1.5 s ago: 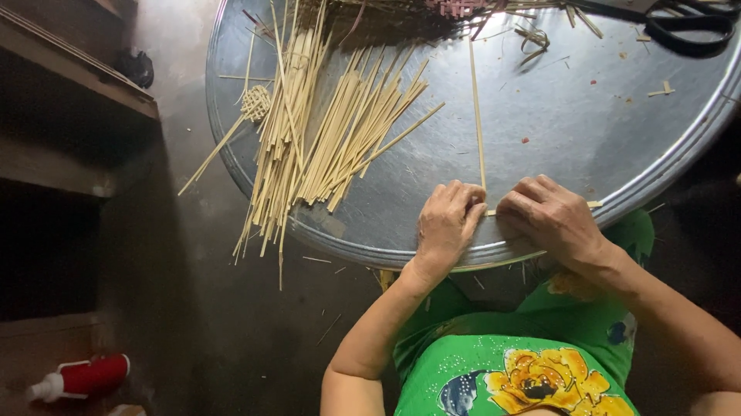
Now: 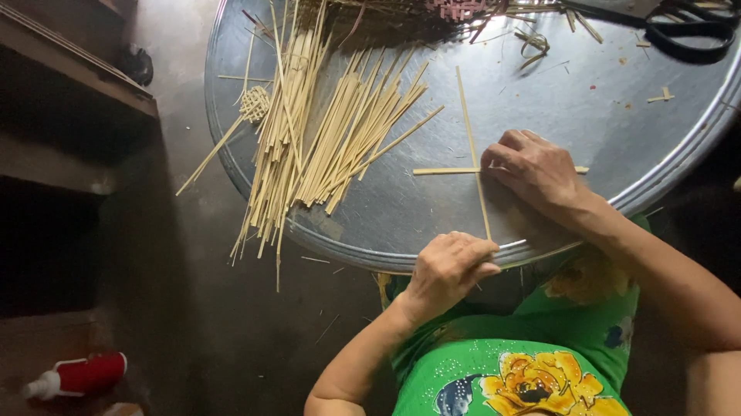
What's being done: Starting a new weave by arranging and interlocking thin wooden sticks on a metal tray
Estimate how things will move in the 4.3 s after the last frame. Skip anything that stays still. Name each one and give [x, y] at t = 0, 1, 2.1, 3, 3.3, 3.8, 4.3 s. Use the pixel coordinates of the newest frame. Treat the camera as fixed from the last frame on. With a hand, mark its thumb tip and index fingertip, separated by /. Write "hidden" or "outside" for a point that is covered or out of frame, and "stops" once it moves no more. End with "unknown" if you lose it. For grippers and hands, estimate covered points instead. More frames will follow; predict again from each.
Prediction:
slender pale bamboo sticks: [396, 142] [396, 142] [396, 142] [396, 142] [407, 96] [426, 118] [406, 95]
left hand: [494, 260]/[495, 249] [477, 214]/[483, 194] [476, 211]/[479, 198] [458, 212]/[477, 199] [475, 209]/[480, 198] [467, 210]/[481, 198] [467, 214]/[478, 198]
right hand: [489, 170]/[491, 166] [485, 163]/[481, 166] [477, 161]/[480, 166] [419, 140]/[416, 135] [461, 116]/[459, 114] [459, 145]/[466, 130] [437, 125]/[438, 130]

